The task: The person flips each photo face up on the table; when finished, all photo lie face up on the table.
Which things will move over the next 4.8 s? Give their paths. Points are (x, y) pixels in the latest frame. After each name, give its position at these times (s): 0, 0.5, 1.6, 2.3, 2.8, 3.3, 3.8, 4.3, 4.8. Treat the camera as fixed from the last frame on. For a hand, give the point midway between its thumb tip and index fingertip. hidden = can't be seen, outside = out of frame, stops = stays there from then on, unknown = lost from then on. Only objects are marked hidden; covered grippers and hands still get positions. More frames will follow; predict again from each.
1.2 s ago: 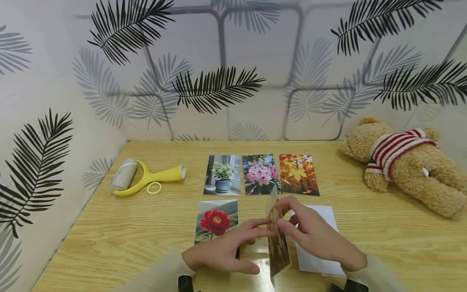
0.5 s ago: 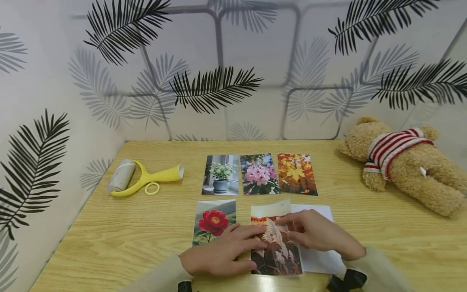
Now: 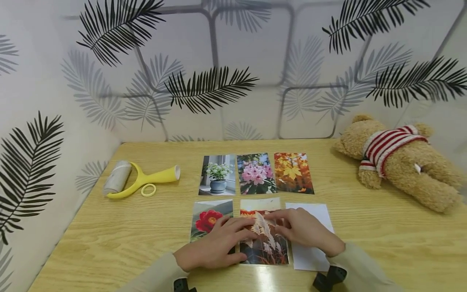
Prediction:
photo of red desert scene with blue sky: (312, 236) (312, 236) (312, 236) (315, 233) (317, 224) (316, 222) (311, 218) (306, 218) (322, 226)
left hand: (254, 239) (253, 239) (298, 247) (298, 243) (292, 209) (287, 202) (292, 200) (302, 215) (305, 243)
right hand: (267, 216) (275, 212) (315, 201) (317, 202) (317, 205) (317, 204) (308, 207) (306, 209) (322, 209)

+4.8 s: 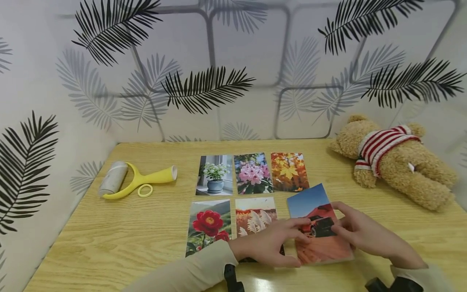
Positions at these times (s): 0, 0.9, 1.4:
photo of red desert scene with blue sky: (318, 225) (308, 228) (307, 229)
right hand: (319, 209) (306, 212) (307, 213)

